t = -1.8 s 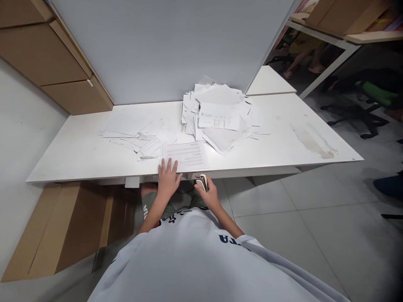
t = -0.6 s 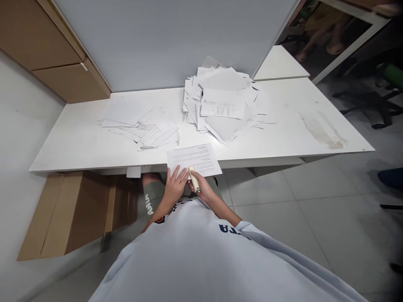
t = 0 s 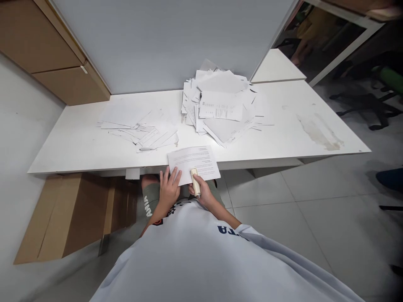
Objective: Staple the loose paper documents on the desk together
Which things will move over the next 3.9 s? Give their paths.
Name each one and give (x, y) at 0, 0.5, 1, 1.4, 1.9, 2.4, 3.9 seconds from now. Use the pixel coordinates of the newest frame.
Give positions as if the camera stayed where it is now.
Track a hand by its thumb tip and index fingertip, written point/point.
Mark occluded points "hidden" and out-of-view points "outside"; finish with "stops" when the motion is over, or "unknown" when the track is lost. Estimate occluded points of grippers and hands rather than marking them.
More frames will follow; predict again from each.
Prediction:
cream stapler: (195, 183) (209, 178) (232, 187) (184, 153) (193, 154) (191, 146) (183, 144)
white document with printed text: (193, 164) (204, 120) (214, 103) stops
left hand: (177, 183)/(182, 172) (194, 105)/(193, 98) (183, 139)/(169, 130) (152, 166)/(147, 157) (133, 131)/(129, 124) (130, 127)/(125, 122) (127, 108)/(124, 114)
right hand: (193, 174)/(191, 179) (214, 170)/(205, 171) (236, 184)/(227, 184) (181, 155)/(181, 151) (185, 149)/(186, 148) (189, 141)/(186, 143) (177, 145)/(181, 146)

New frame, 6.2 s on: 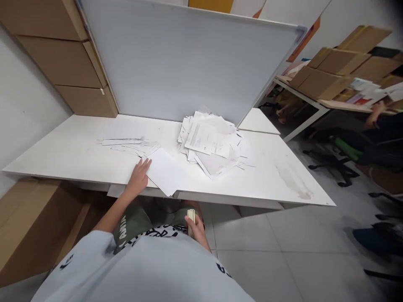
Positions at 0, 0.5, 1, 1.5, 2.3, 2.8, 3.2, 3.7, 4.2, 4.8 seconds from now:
cream stapler: (189, 192) (180, 209) (176, 214) (174, 209) (194, 194) (218, 131) (216, 147) (213, 165) (206, 168) (197, 173)
blank white paper set: (164, 170) (166, 170) (176, 183) (176, 188) (185, 174) (215, 119) (212, 131) (208, 144) stops
left hand: (148, 172)/(153, 159) (150, 166)/(148, 160) (159, 184)/(157, 181) (157, 192)/(152, 187) (173, 180)/(164, 167) (149, 197)/(144, 190) (158, 199)/(159, 194) (162, 212)/(168, 212) (143, 140)/(137, 132) (144, 143)/(145, 142)

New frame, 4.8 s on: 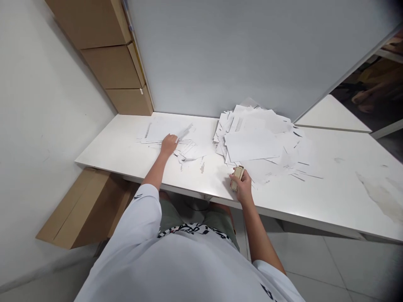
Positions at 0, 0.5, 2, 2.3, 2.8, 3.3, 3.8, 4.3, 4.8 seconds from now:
cream stapler: (237, 177) (233, 177) hidden (239, 198) (227, 195) (229, 181) (223, 169) (217, 162) (219, 162)
blank white paper set: (173, 132) (171, 132) (187, 153) (199, 172) (199, 171) (206, 164) (201, 161) (198, 161) (199, 164)
left hand: (176, 140)/(177, 138) (172, 141)/(172, 134) (192, 158)/(194, 157) (208, 201)/(211, 187) (180, 172)/(173, 160) (186, 164)/(185, 151) (183, 153)/(183, 148) (183, 157)/(185, 148) (183, 156)/(183, 144)

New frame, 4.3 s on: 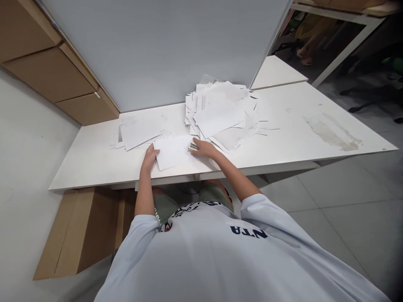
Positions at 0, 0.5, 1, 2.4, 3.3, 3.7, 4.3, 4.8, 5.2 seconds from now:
cream stapler: (193, 146) (195, 145) (184, 184) (174, 170) (179, 159) (217, 118) (199, 185) (210, 186) (199, 188)
blank white paper set: (175, 151) (177, 153) (174, 151) (174, 152) (178, 136) (229, 104) (227, 107) stops
white document with title page: (140, 132) (140, 132) (140, 132) (140, 132) (140, 132) (140, 132) (139, 135) (139, 134) (166, 147)
left hand: (160, 151)/(161, 143) (161, 151)/(158, 140) (157, 152)/(147, 142) (159, 152)/(149, 142) (148, 149)/(144, 144) (149, 147)/(145, 143) (147, 149)/(141, 138) (140, 148)/(142, 141) (163, 155)/(168, 153)
right hand: (192, 154)/(193, 144) (192, 153)/(193, 140) (176, 175)/(174, 182) (168, 163)/(167, 168) (176, 145)/(178, 153) (219, 106)/(216, 111) (193, 176)/(190, 180) (203, 178)/(202, 182) (191, 183)/(190, 183)

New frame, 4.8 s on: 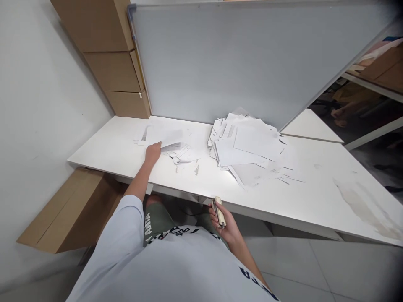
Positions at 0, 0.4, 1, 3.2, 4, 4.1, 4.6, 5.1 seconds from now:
cream stapler: (219, 212) (209, 210) (211, 206) (203, 209) (192, 207) (187, 208) (164, 217) (164, 219)
white document with title page: (164, 137) (188, 158) (202, 175) (252, 144) stops
blank white paper sheet: hidden hidden hidden (169, 150) (171, 204) (159, 204) (153, 220) (151, 220)
printed sheet with dark photo: hidden hidden hidden (157, 139) (164, 141) (164, 146) (163, 154) (163, 154)
left hand: (161, 149)/(164, 144) (183, 165)/(187, 164) (199, 184)/(203, 187) (165, 154)/(160, 149) (169, 157)/(165, 146) (168, 161)/(167, 153) (136, 188)/(134, 182) (152, 172)/(153, 164)
right hand: (215, 202)/(212, 206) (204, 202)/(201, 201) (207, 195)/(206, 201) (197, 202)/(197, 199) (187, 201)/(187, 198) (182, 202)/(182, 200) (161, 226)/(163, 215) (166, 225)/(161, 216)

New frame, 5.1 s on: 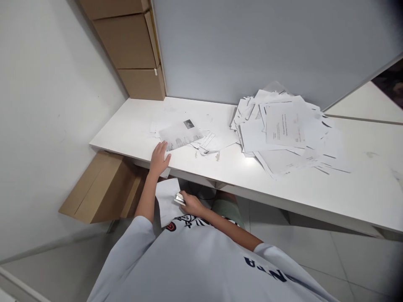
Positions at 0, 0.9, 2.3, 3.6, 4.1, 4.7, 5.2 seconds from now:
cream stapler: (180, 199) (186, 205) (209, 176) (197, 199) (192, 193) (197, 195) (267, 202)
blank white paper sheet: (168, 200) (163, 188) (206, 144) (179, 163) (180, 165) (195, 172) (255, 145)
printed sheet with dark photo: (181, 135) (181, 135) (183, 163) (189, 173) (182, 168) (194, 174) (247, 147)
left hand: (168, 154)/(168, 146) (138, 184)/(148, 180) (169, 174)/(170, 169) (179, 182)/(175, 173) (176, 180)/(175, 179) (185, 188)/(183, 194) (243, 160)/(234, 160)
right hand: (182, 205)/(178, 196) (185, 206)/(181, 199) (202, 180)/(205, 168) (190, 194)/(188, 196) (185, 188)/(183, 192) (189, 187)/(188, 195) (263, 203)/(252, 190)

